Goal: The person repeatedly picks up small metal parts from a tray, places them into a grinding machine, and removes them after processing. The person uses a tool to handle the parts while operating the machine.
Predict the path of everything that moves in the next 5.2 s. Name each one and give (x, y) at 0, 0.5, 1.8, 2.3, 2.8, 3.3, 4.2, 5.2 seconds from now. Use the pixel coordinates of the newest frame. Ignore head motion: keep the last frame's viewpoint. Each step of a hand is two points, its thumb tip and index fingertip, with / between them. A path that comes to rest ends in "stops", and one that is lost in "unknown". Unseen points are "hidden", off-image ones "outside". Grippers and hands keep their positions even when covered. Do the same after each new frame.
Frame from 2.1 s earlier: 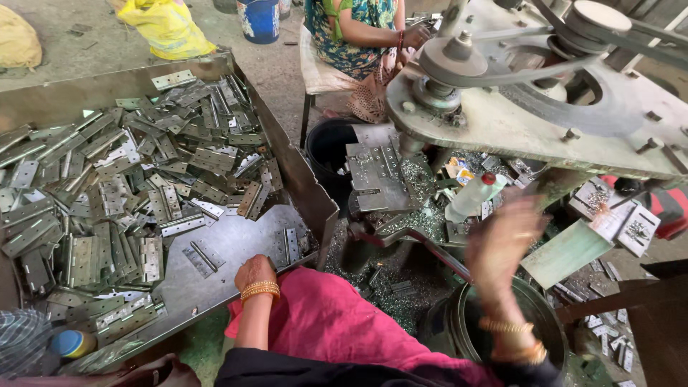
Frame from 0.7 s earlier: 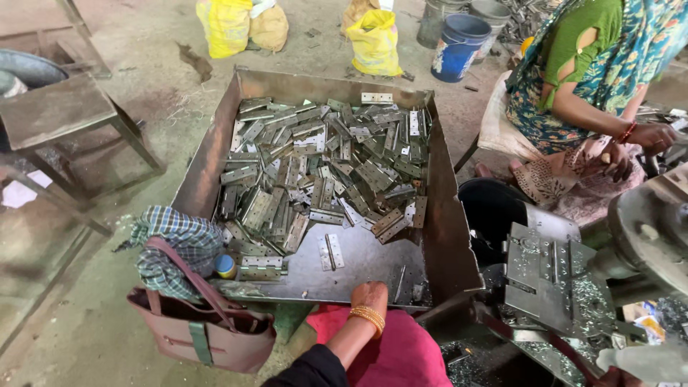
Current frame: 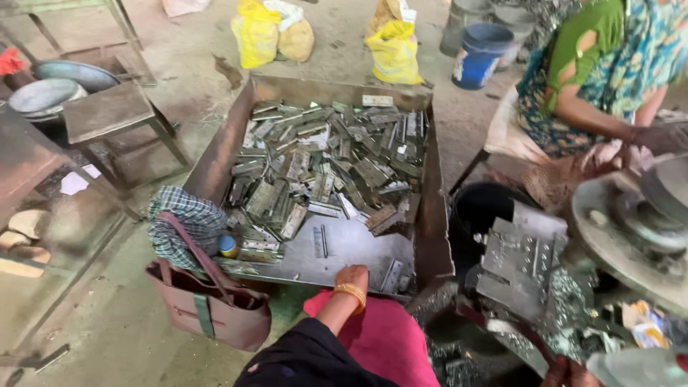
dark red machine lever handle: (525, 338) (500, 316) (527, 327) (512, 335) (514, 348) (499, 358) (495, 360) (512, 343)
steel hinge: (537, 256) (537, 256) (537, 256) (537, 256) (537, 256) (536, 232) (541, 223) hidden
steel hinge: hidden hidden hidden (416, 262) (524, 270) (530, 256) (532, 245) (543, 204)
left hand: (357, 268)/(357, 273) (341, 257)/(340, 258) (328, 267)/(327, 269) (394, 265)/(392, 258) (506, 302)/(509, 281) (505, 294)/(498, 285) (513, 274)/(503, 269) (493, 289)/(496, 276)
right hand: (555, 351)/(557, 349) (532, 344)/(536, 355) (545, 350)/(552, 357) (517, 371)/(533, 370) (516, 373)/(528, 359) (491, 380)/(501, 382) (487, 379)/outside (522, 354)/(546, 345)

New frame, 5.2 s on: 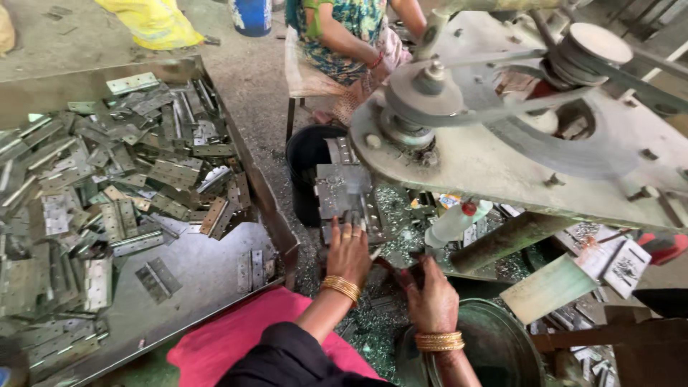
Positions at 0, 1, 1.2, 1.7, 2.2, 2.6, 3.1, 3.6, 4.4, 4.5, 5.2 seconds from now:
dark red machine lever handle: (396, 274) (396, 308) (396, 308) (396, 308) (396, 308) (392, 263) (394, 273) (403, 272) (402, 288) (407, 286) (409, 292)
steel hinge: (367, 217) (370, 212) (372, 211) (370, 213) (370, 209) (368, 211) (366, 226) (372, 209) (362, 196) (366, 195) (360, 189)
left hand: (363, 236)/(361, 221) (371, 237)/(365, 224) (371, 239)/(366, 227) (371, 239)/(365, 225) (372, 237)/(367, 223) (371, 231)/(365, 223) (369, 241)/(368, 231) (385, 226)/(383, 221) (378, 223)/(373, 221) (377, 227)/(372, 225) (375, 218)/(370, 217)
right hand: (407, 275)/(417, 255) (384, 347)/(381, 307) (380, 347)/(374, 311) outside (402, 290)/(458, 210) (405, 268)/(413, 260) (407, 294)/(413, 278) (408, 287)/(417, 274) (407, 305)/(417, 303) (409, 302)/(416, 298) (411, 305)/(423, 304)

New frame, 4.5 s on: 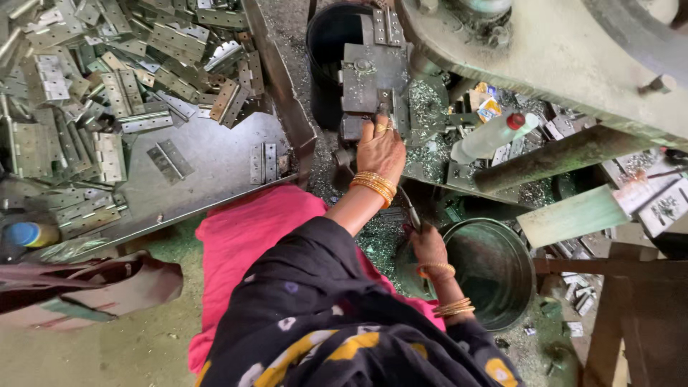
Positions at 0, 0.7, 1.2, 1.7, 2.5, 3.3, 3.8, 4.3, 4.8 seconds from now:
dark red machine lever handle: (411, 211) (411, 217) (412, 212) (406, 213) (429, 173) (421, 164) (362, 178) (421, 165) (424, 173)
steel hinge: (385, 104) (376, 97) (383, 82) (375, 82) (393, 76) stops
steel hinge: (263, 162) (263, 162) (263, 162) (263, 162) (277, 169) (269, 158) hidden hidden hidden
left hand: (390, 145)/(385, 141) (389, 134)/(384, 132) (387, 120)/(380, 119) (381, 117)/(378, 99) (283, 179)/(272, 161) (279, 161)/(274, 147) (263, 163)/(258, 152) (268, 168)/(268, 163) (269, 174)/(272, 178)
right hand: (409, 226)/(418, 223) (412, 229)/(423, 229) (409, 230)/(420, 230) (402, 230)/(413, 228) (449, 176)/(459, 179) (429, 176)/(439, 168) (192, 347)/(103, 162) (408, 179)/(415, 143) (435, 187)/(449, 176)

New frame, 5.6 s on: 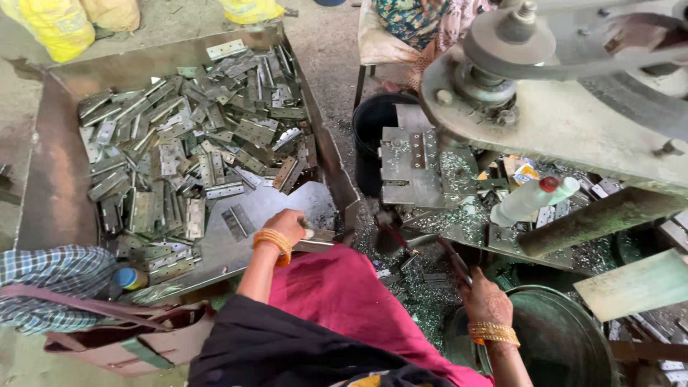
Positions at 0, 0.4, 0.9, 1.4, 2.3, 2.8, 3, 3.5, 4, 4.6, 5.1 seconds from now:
dark red machine lever handle: (451, 256) (444, 248) (449, 257) (441, 264) (444, 248) (452, 258) (450, 257) (441, 240) (442, 260) (434, 239) (445, 240)
steel hinge: (424, 151) (424, 151) (424, 151) (424, 151) (416, 111) hidden hidden hidden hidden hidden hidden
steel hinge: (315, 239) (414, 173) (423, 171) (417, 164) (418, 143) (418, 154) (415, 158) (414, 142) (423, 127) (414, 111) (414, 111)
left hand: (313, 231)/(310, 226) (408, 183)/(408, 168) (428, 196)/(424, 195) (424, 199)/(422, 200) (418, 182)/(414, 177) (424, 191)/(419, 181) (424, 196)/(420, 188) (413, 171)/(411, 164) (421, 159)/(418, 153) (419, 204)/(434, 191) (422, 205)/(417, 197)
right hand: (461, 284)/(473, 276) (452, 273)/(463, 268) (454, 277)/(463, 271) (448, 280)/(456, 278) (447, 270)/(457, 273) (462, 274)/(474, 271) (455, 275)/(466, 251) (448, 258)/(457, 242) (440, 273)/(452, 274) (443, 252)/(452, 245) (450, 254)/(457, 238)

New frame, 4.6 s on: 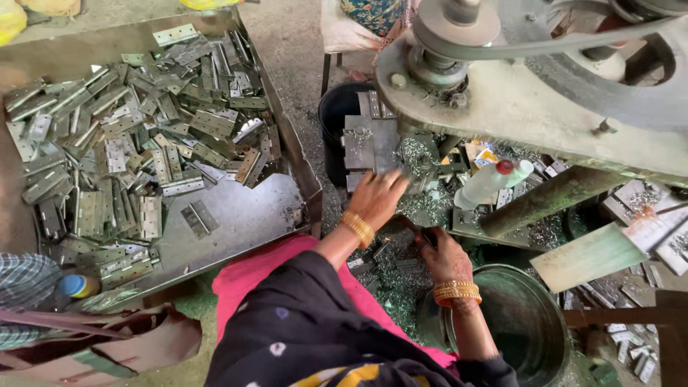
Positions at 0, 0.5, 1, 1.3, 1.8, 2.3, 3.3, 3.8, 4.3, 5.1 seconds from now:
dark red machine lever handle: (411, 226) (421, 226) (420, 238) (423, 245) (425, 236) (425, 242) (436, 212) (444, 225) (429, 218) (421, 224)
steel hinge: (391, 176) (394, 173) (393, 149) (392, 152) (395, 139) (393, 125) (381, 125) stops
steel hinge: hidden hidden hidden hidden hidden hidden hidden (180, 168) (245, 188) (391, 155)
left hand: (394, 191)/(408, 177) (397, 192)/(391, 183) (403, 172)/(401, 172) (403, 173)/(398, 173) (398, 163)/(392, 169) (394, 157)/(391, 158) (274, 178)/(271, 167) (185, 176)/(183, 176) (253, 187)/(250, 183) (400, 184)/(393, 188)
right hand: (420, 239)/(428, 231) (427, 240)/(433, 223) (429, 255)/(432, 251) (429, 251)/(436, 246) (429, 258)/(426, 254) (432, 256)/(431, 256) (472, 212)/(481, 210) (477, 214)/(484, 212) (451, 219)/(458, 215) (424, 224)/(439, 212)

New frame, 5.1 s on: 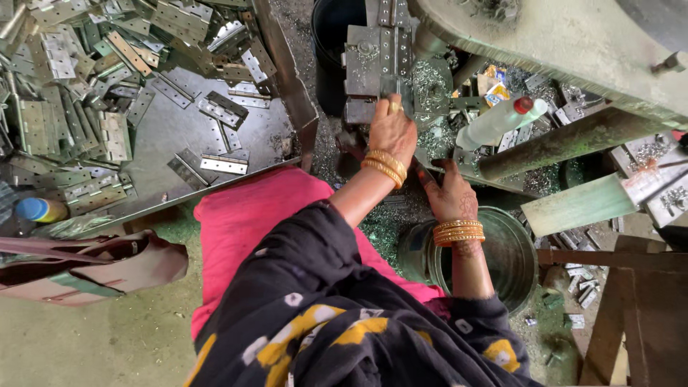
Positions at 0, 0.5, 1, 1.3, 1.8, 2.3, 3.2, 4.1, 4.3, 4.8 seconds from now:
dark red machine lever handle: (420, 172) (411, 190) (418, 180) (414, 191) (416, 185) (413, 176) (414, 194) (420, 189) (412, 201) (435, 180)
steel hinge: (394, 51) (394, 51) (400, 39) (398, 39) (396, 8) hidden hidden hidden hidden hidden
steel hinge: (396, 92) (391, 91) (397, 83) (395, 80) (397, 52) hidden hidden hidden hidden hidden
steel hinge: hidden hidden hidden hidden hidden (393, 119) (400, 90) (397, 72) (391, 61) (426, 51)
left hand: (401, 127)/(393, 132) (393, 125)/(385, 125) (400, 117)/(393, 116) (399, 112)/(393, 109) (395, 91)/(391, 88) (387, 135)/(395, 123) (402, 121)/(398, 121) (396, 112)/(389, 109) (393, 105)/(389, 98) (259, 123)/(252, 117)
right hand: (424, 173)/(441, 160) (419, 207)/(424, 202) (416, 206)/(421, 209) (416, 209)/(420, 208) (417, 209)/(421, 208) (415, 192)/(423, 192) (415, 204)/(419, 203) (421, 210)/(425, 211) (422, 213)/(423, 207) (434, 205)/(441, 210)

